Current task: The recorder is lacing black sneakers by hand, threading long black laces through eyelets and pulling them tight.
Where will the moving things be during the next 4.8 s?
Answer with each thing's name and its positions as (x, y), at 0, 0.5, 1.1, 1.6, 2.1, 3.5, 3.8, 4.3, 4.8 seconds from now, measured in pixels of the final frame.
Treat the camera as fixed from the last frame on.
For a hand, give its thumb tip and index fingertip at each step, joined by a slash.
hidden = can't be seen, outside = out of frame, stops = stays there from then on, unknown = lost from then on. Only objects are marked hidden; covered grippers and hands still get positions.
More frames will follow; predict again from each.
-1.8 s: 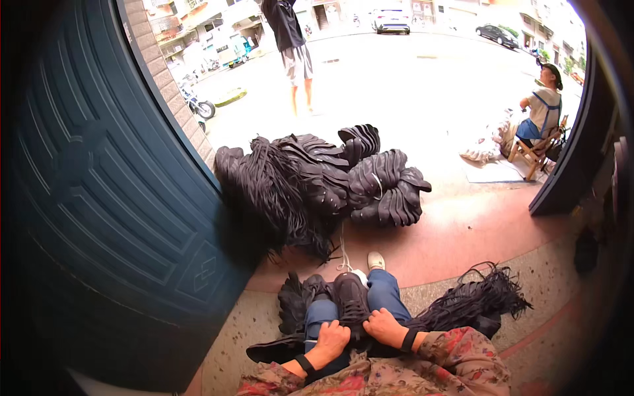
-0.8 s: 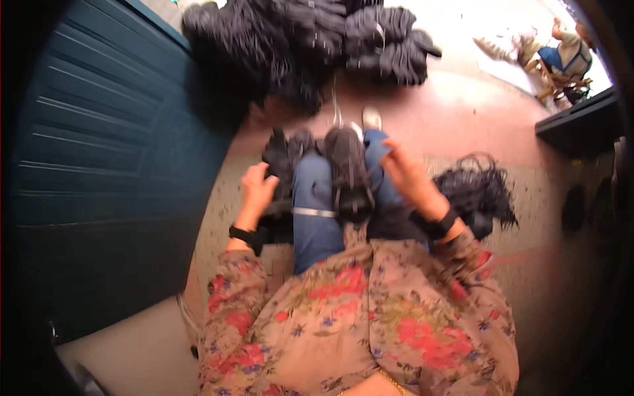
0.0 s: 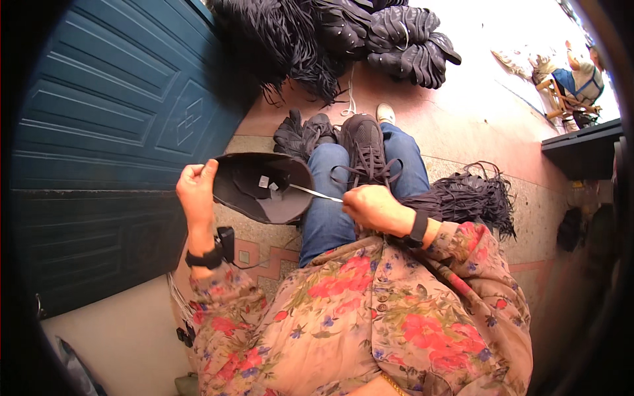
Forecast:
black sneaker upper: (262, 187) (280, 189) (269, 188) (292, 153) (279, 165) (348, 152) (367, 150) (389, 151) (367, 165)
left hand: (210, 165)/(206, 175) (244, 177)/(233, 182) (239, 160)/(227, 158) (239, 160)/(240, 154) (242, 148)/(241, 160) (278, 164)/(274, 164) (318, 180)/(316, 174) (356, 203)/(352, 188) (340, 225)/(346, 208)
right hand: (348, 210)/(354, 205) (393, 186)/(390, 180) (376, 203)/(373, 178) (295, 200)/(302, 193) (302, 201)/(293, 197) (355, 178)/(343, 164) (392, 143)/(371, 134) (412, 144)/(396, 138) (379, 184)/(361, 181)

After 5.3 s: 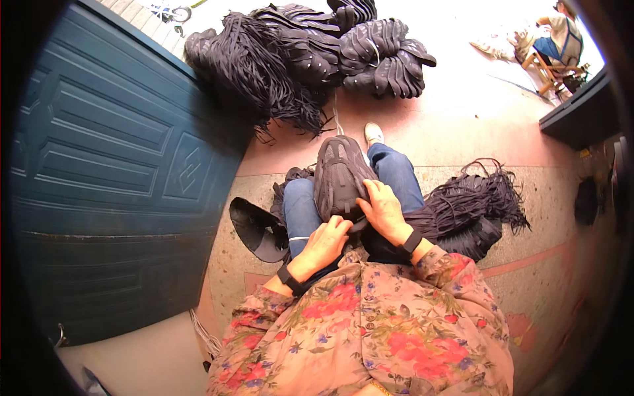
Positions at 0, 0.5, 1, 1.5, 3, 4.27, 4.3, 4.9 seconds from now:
long black shoelace: hidden hidden hidden hidden (379, 177) (337, 173) stops
left hand: (344, 234)/(347, 224) (322, 211)/(318, 197) (327, 212)/(323, 204) (361, 208)/(362, 205) (302, 200)/(303, 203) (333, 185)/(327, 175) stops
right hand: (360, 201)/(368, 182) (357, 213)/(359, 196) (356, 213)/(356, 197) (406, 211)/(402, 203) (464, 148)/(466, 148) (348, 173)/(349, 174) (348, 172)/(348, 174) (340, 175)/(341, 179)

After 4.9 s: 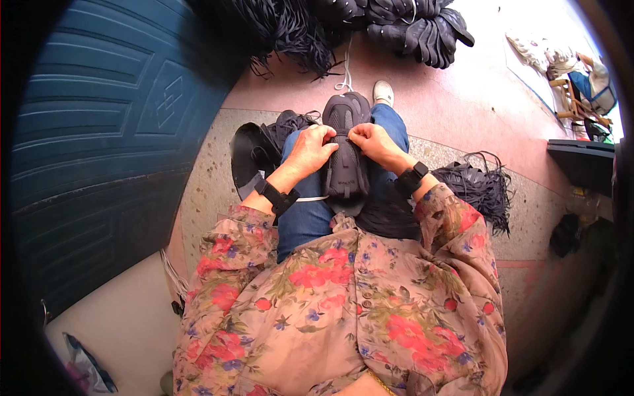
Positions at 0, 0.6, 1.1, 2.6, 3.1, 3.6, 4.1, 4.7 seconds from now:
long black shoelace: (343, 136) (338, 138) (339, 136) (346, 184) (357, 137) (354, 138) (347, 139) (358, 140)
left hand: (335, 146)/(332, 134) (330, 138)/(333, 136) (330, 139)/(332, 134) (90, 164)/(86, 154) (350, 142)/(351, 146) (357, 139)/(358, 143) (337, 129)/(340, 126) (348, 146)/(344, 145)
right hand: (349, 136)/(348, 140) (348, 147)/(345, 142) (346, 136)/(344, 133) (610, 189)/(608, 176) (366, 150)/(364, 148) (363, 144)/(361, 139) (353, 151)/(361, 138) (361, 150)/(360, 144)

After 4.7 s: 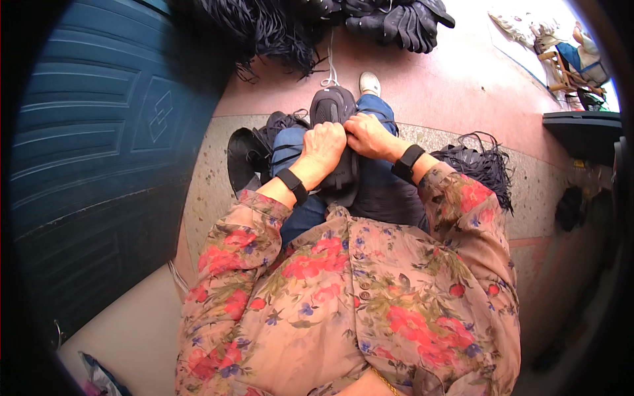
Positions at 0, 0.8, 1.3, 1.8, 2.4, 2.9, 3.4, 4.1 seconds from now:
black sneaker upper: (335, 147) (331, 139) (335, 145) (334, 141) (334, 144) (336, 144) (335, 133) (331, 122)
long black shoelace: (345, 129) (361, 135) (342, 126) (343, 127) (322, 125) (323, 134) (318, 132) (339, 131)
left hand: (336, 135)/(332, 134) (302, 145)/(304, 142) (333, 113)/(331, 112) (318, 133)/(319, 134) (316, 131)/(313, 128) (320, 145)/(313, 134) (316, 141)/(314, 134) (367, 166)/(371, 163)
right hand: (348, 138)/(347, 132) (584, 198)/(582, 205) (348, 149)/(359, 152) (395, 117)/(393, 114) (328, 123)/(336, 124) (329, 140)/(329, 138) (324, 143)/(328, 141) (362, 139)/(354, 143)

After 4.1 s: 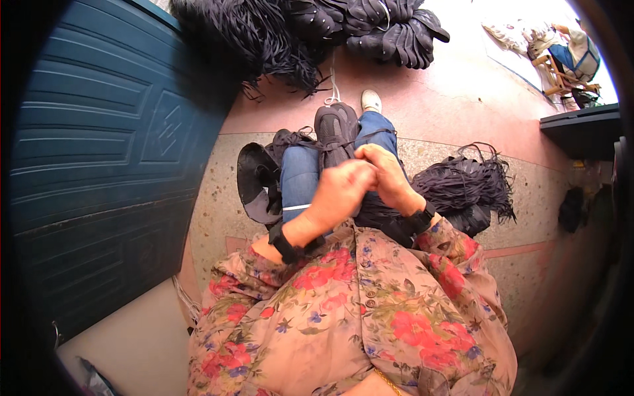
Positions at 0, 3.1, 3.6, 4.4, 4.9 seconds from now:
black sneaker upper: (337, 139) (334, 156) (325, 173) (325, 173) (330, 152)
long black shoelace: (345, 147) (375, 93) (397, 103) (324, 152) (337, 144)
left hand: (372, 178)/(376, 175) (331, 135)/(319, 133) (356, 134)/(363, 129) (264, 136)/(270, 141) (335, 160)/(328, 147)

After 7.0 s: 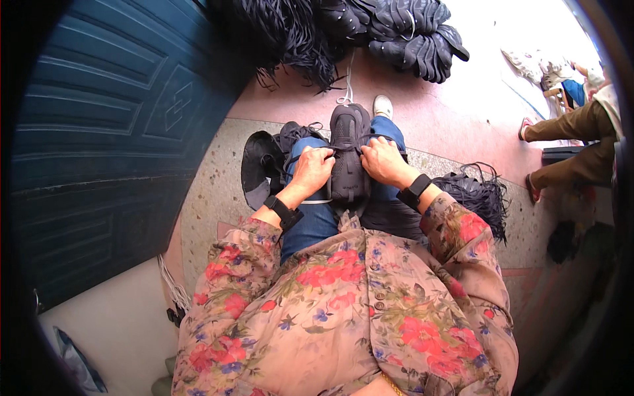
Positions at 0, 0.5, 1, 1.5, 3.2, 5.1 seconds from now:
long black shoelace: (347, 148) (350, 144) (378, 142) (366, 150) (353, 152) (346, 145)
left hand: (333, 161)/(330, 152) (341, 137)/(337, 134) (360, 132)/(356, 125) (325, 148)/(329, 138) (126, 132)/(133, 137) (321, 157)/(319, 157)
right hand: (363, 160)/(368, 155) (360, 160)/(357, 152) (494, 117)/(483, 107) (543, 122)/(535, 120) unknown

